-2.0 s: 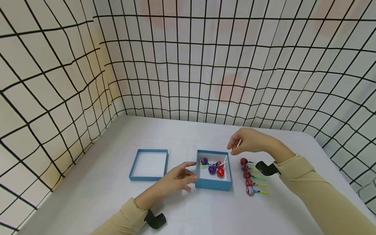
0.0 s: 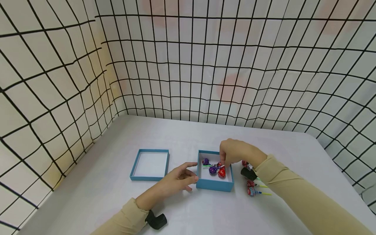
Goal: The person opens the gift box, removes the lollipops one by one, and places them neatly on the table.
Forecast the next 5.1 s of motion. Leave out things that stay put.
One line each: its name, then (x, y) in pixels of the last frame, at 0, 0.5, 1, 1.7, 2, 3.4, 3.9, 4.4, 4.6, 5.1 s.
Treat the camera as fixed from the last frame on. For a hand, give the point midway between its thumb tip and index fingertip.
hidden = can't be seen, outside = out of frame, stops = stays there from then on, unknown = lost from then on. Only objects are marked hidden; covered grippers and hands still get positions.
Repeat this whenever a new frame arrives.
purple lollipop with white stick: (214, 170) (214, 171) (213, 167) (227, 159) (234, 159) (269, 167) stops
right hand: (227, 165) (226, 165) (227, 162) (242, 157) (250, 158) (283, 170) stops

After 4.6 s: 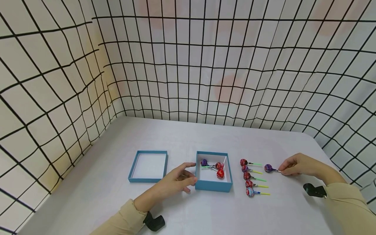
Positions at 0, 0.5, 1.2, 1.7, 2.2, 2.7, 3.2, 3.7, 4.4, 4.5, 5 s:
right hand: (282, 171) (281, 172) (281, 168) (276, 161) (257, 154) (236, 155) (228, 160) (224, 164) (225, 166) stops

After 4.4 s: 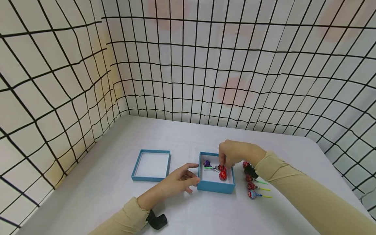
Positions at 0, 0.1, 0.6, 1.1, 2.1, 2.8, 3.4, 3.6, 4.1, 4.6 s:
red lollipop with white stick: (223, 176) (223, 176) (226, 177) (226, 178) (225, 179) (221, 177) (223, 171) (228, 170) (240, 168) (249, 168)
right hand: (227, 167) (228, 167) (227, 169) (230, 166) (234, 166) (234, 167) (240, 165) (246, 165) (260, 164) (270, 165)

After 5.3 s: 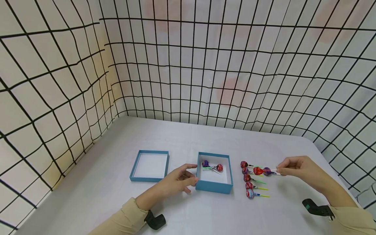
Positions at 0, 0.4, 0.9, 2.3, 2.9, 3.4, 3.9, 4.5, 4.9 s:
red lollipop with white stick: (258, 171) (263, 173) (270, 176) stops
right hand: (280, 169) (283, 172) (289, 176) (288, 181) (287, 181) (287, 182) (287, 181) stops

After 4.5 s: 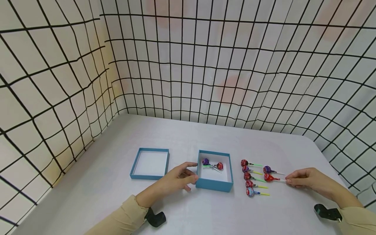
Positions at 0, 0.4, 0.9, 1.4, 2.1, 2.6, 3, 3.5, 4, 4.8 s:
right hand: (288, 179) (288, 178) (283, 167) (263, 157) (228, 158) (215, 163) (210, 166) (208, 168) (210, 173) (212, 170)

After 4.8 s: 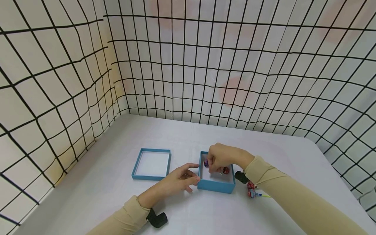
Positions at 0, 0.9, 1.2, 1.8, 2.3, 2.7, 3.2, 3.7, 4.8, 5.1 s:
dark red lollipop with green stick: (226, 170) (224, 173) (220, 171) (223, 163) (238, 161) (250, 163) (266, 169) (272, 177) (273, 187) (273, 187)
right hand: (214, 171) (218, 161) (221, 159) (236, 156) (256, 155) (272, 159) (287, 167) (294, 177) (294, 187) (294, 188)

